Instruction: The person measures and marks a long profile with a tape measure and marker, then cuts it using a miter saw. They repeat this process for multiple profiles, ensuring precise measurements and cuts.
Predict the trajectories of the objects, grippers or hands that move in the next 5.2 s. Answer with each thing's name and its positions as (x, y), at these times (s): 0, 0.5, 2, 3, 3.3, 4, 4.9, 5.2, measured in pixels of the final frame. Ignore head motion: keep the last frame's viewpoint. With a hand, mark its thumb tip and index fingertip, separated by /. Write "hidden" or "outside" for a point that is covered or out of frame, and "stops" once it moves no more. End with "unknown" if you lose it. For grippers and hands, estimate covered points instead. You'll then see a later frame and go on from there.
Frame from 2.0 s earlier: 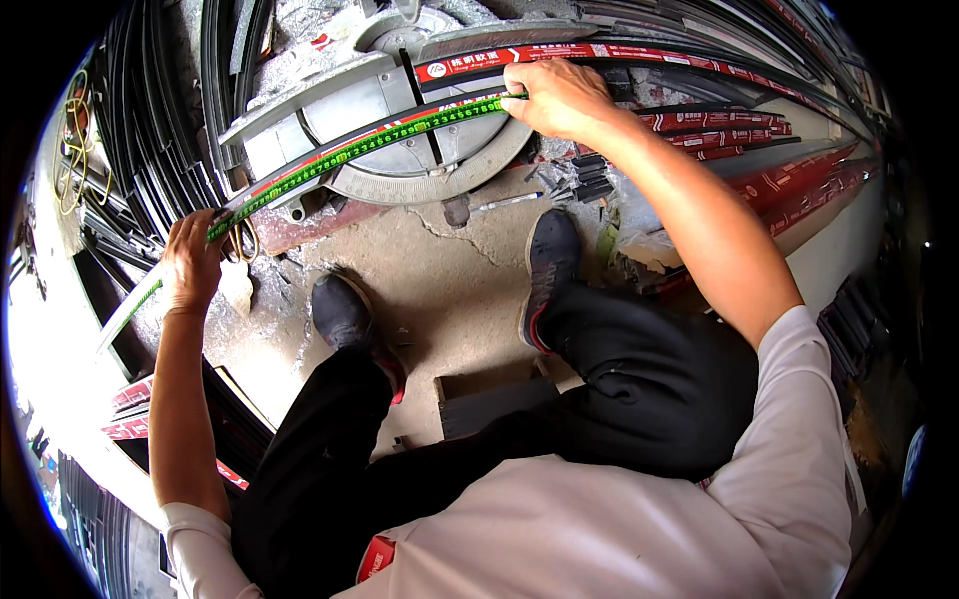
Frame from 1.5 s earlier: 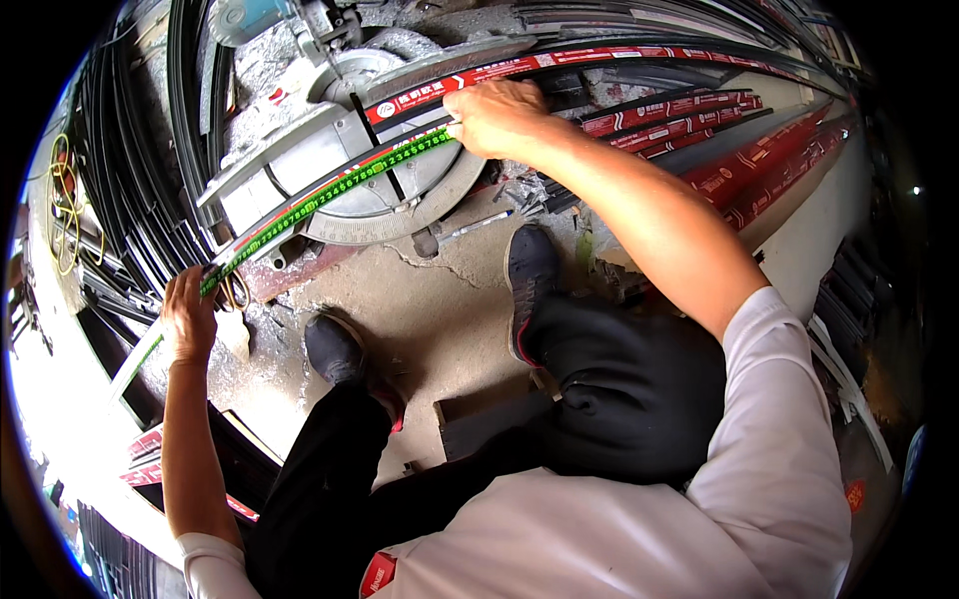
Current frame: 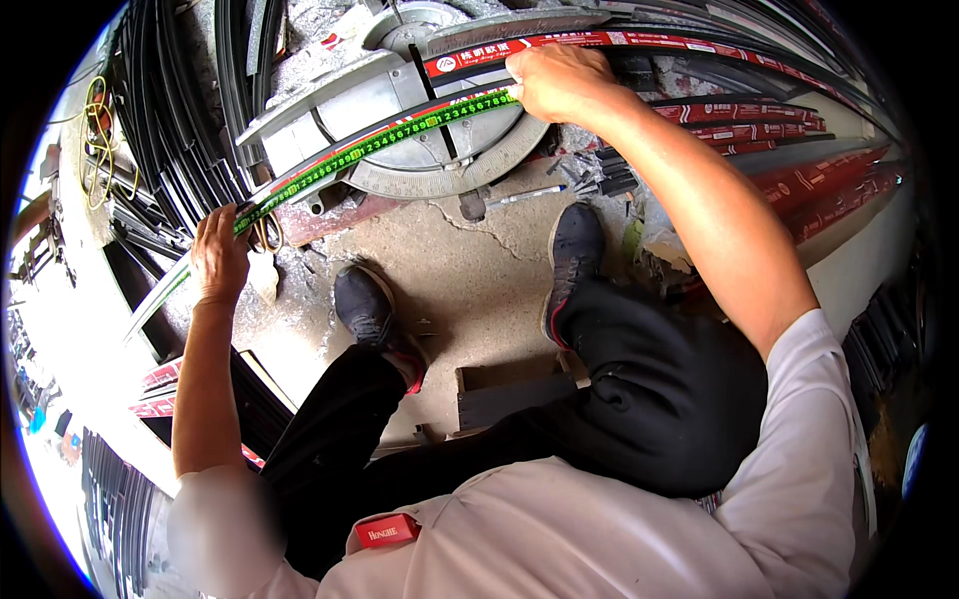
tape measure with green blade and black case: (354, 153) (359, 152) (346, 158) (373, 144) (371, 144) (370, 145) (353, 153) (354, 153)
white marker with blue end: (530, 195) (530, 195) (530, 195) (530, 195) (530, 195) (531, 208) (540, 137) (542, 135)
left hand: (241, 226)/(233, 204) (343, 193)/(328, 143) (497, 165)/(474, 95) (494, 166)/(475, 94) (491, 167)/(473, 95) (490, 165)/(474, 93) (498, 161)/(476, 97) (499, 159)/(477, 94)
right hand: (516, 89)/(528, 82) (517, 89)/(527, 82) (531, 87)/(523, 79) (540, 206)/(553, 215) (534, 197)/(540, 217) (546, 184)/(555, 197) (540, 133)/(543, 136) (529, 133)/(528, 132)

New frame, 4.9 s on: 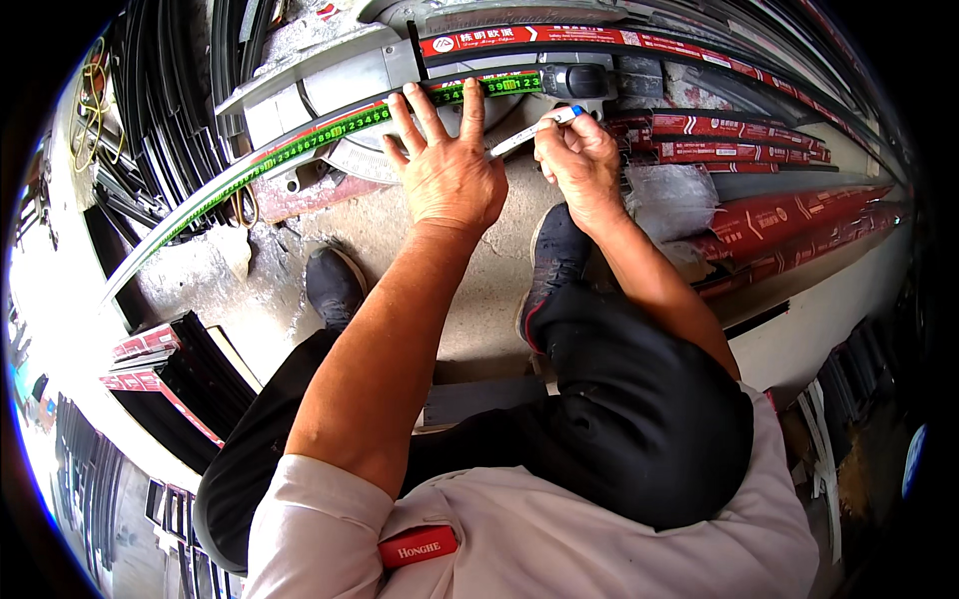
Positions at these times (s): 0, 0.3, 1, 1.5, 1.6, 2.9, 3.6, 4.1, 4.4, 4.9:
white marker with blue end: (535, 130) (535, 129) (497, 40) (486, 50) (486, 50) (485, 50) (486, 49) (486, 50) (486, 52) (526, 47)
right hand: (536, 126)/(539, 131) (523, 125)/(523, 124) (493, 49)/(496, 42) (486, 58)/(486, 55) (486, 57)/(486, 56) (486, 58)/(485, 58) (487, 58)/(485, 56) (488, 59)/(485, 57) (487, 60)/(486, 59) (516, 57)/(516, 53)

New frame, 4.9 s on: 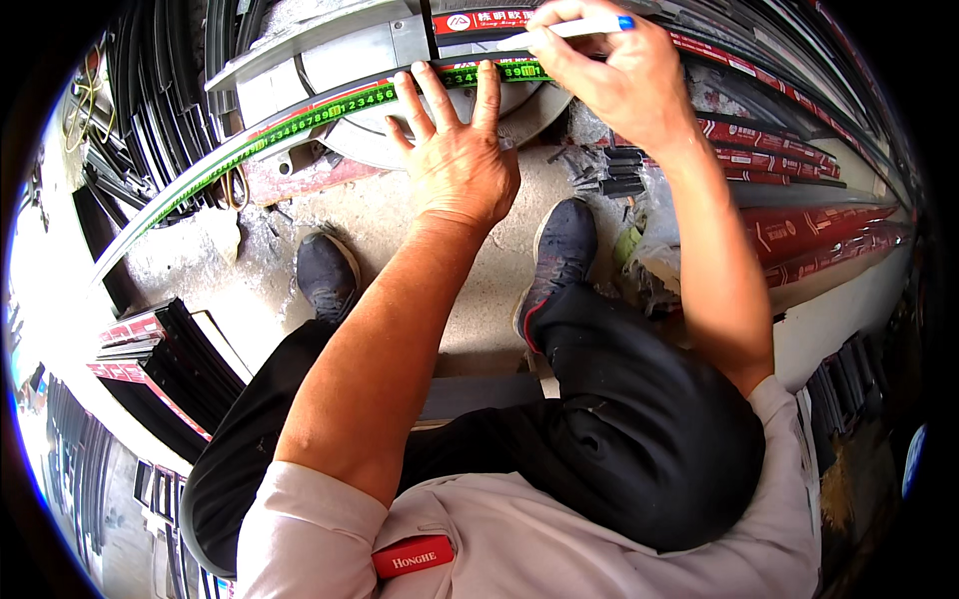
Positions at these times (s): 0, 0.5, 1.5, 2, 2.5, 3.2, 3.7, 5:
tape measure with green blade and black case: (334, 109) (331, 110) (328, 111) (328, 113) (336, 111) (349, 163) (333, 234) (343, 238)
white marker with blue end: (569, 31) (575, 123) (569, 133) (524, 198) stops
shorter black profile with red label film: (325, 99) (325, 99) (325, 99) (325, 99) (325, 99) (325, 99) (319, 112) (344, 103)
left hand: (501, 139)/(491, 62) (504, 138)/(490, 62) (492, 147)/(486, 62) (482, 149)/(485, 62) unknown
right hand: (544, 42)/(543, 38) (553, 127)/(558, 125) (569, 124)/(561, 138) (529, 188)/(536, 204) (564, 78)/(605, 51) (552, 144)/(590, 129) (531, 210)/(553, 191) (679, 40)/(665, 50)

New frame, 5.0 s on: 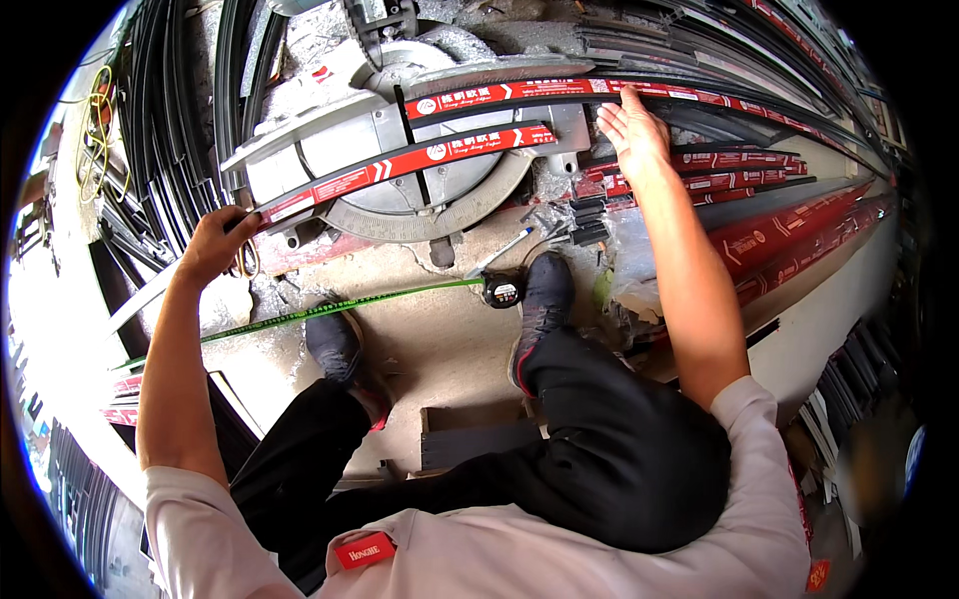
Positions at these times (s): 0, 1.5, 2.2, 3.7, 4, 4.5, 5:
shorter black profile with red label film: (339, 184) (329, 189) (331, 188) (295, 173) (288, 160) stops
long black profile with red label film: (637, 90) (643, 153) (644, 159) (666, 156) stops
left hand: (256, 219)/(248, 231) (257, 218)/(249, 228) (257, 217)/(249, 228) (240, 198)/(231, 212) (235, 188)/(227, 202) stops
right hand: (622, 84)/(613, 97) (631, 144)/(624, 143) (634, 149)/(627, 149) (514, 109)/(534, 93) (506, 102)/(531, 87) (497, 107)/(522, 88) (495, 107)/(521, 87)

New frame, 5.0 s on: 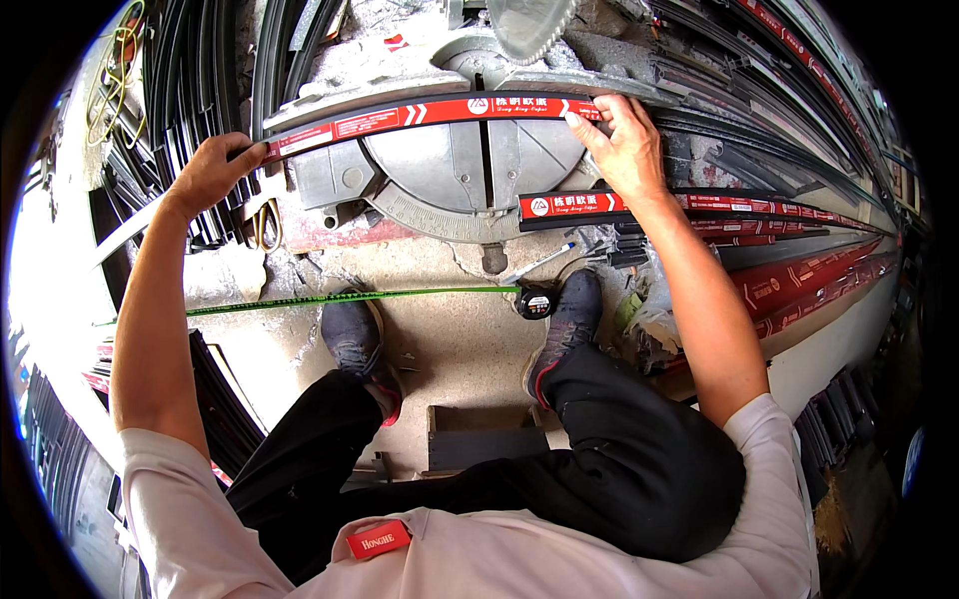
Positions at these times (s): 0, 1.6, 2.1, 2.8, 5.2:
left hand: (265, 147)/(250, 164) (281, 134)/(270, 154) (291, 164)/(275, 139) (280, 158)/(270, 148) unknown
right hand: (570, 118)/(597, 103) (587, 115)/(596, 105) (589, 119)/(596, 101) (598, 120)/(609, 103) (722, 278)/(717, 265)

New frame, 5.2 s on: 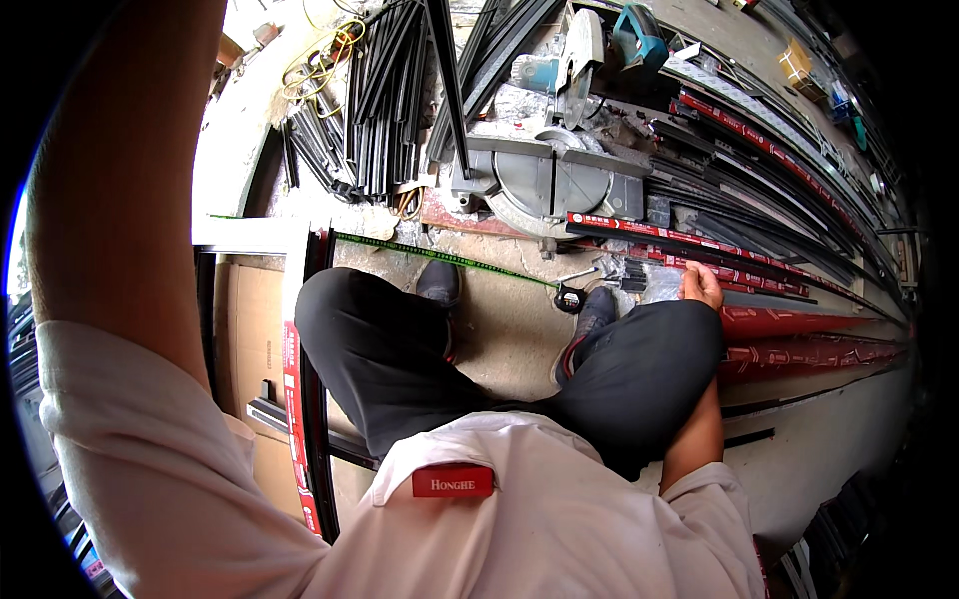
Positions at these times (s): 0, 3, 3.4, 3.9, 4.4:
shorter black profile with red label film: hidden hidden (466, 149) (464, 178) (481, 166)
right hand: (688, 266)/(685, 261) (722, 240)/(717, 236) (678, 220)/(674, 217) (610, 184)/(616, 201) (601, 182)/(616, 201)

